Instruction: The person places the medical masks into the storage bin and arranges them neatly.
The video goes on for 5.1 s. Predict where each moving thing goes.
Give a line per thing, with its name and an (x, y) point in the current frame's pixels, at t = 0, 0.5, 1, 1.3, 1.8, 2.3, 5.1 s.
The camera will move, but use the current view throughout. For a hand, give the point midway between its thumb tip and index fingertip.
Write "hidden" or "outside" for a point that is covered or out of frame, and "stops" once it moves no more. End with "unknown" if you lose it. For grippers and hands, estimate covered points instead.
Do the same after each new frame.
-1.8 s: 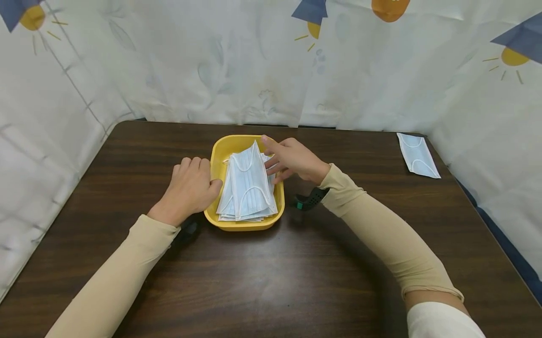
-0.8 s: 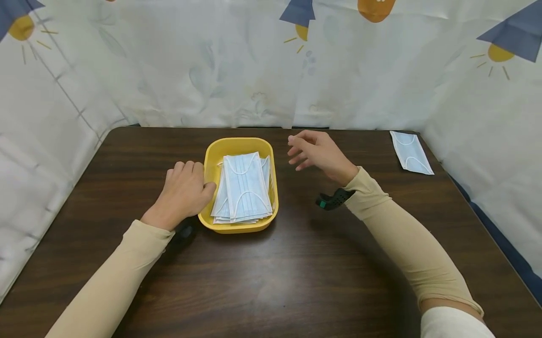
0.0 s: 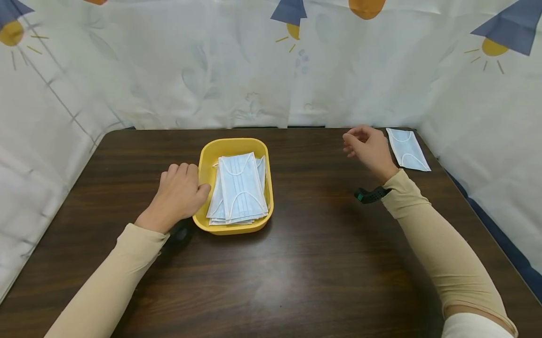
light blue medical mask: (407, 149) (407, 149) (407, 149) (407, 149) (407, 149) (404, 148) (398, 163)
right hand: (337, 135) (373, 136) (399, 136) (407, 140) (417, 149) (421, 159) (411, 163)

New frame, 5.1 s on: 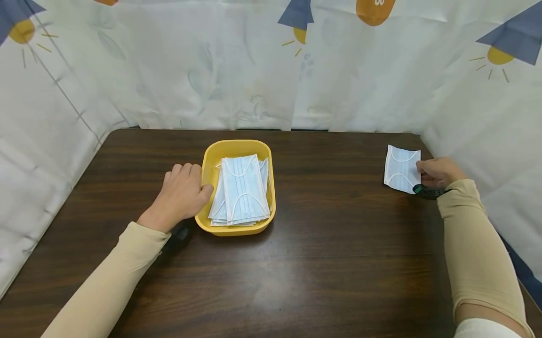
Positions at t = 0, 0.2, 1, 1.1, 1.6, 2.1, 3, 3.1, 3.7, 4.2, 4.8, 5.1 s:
light blue medical mask: (402, 169) (401, 169) (398, 168) (398, 167) (394, 164) (386, 161) (375, 157) (373, 156) (362, 154) (352, 155) (339, 158) (331, 163)

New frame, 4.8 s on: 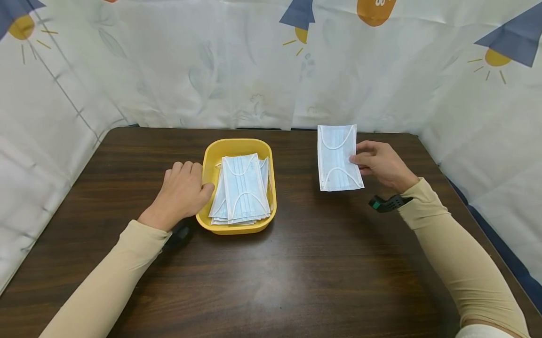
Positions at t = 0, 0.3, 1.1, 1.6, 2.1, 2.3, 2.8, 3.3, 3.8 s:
light blue medical mask: (339, 158) (331, 162) (305, 165) (282, 168) (257, 172) (251, 172) (244, 175) (243, 185) (245, 186)
right hand: (345, 155) (337, 158) (310, 161) (286, 164) (263, 166) (258, 165) (249, 166) (245, 169) (253, 154)

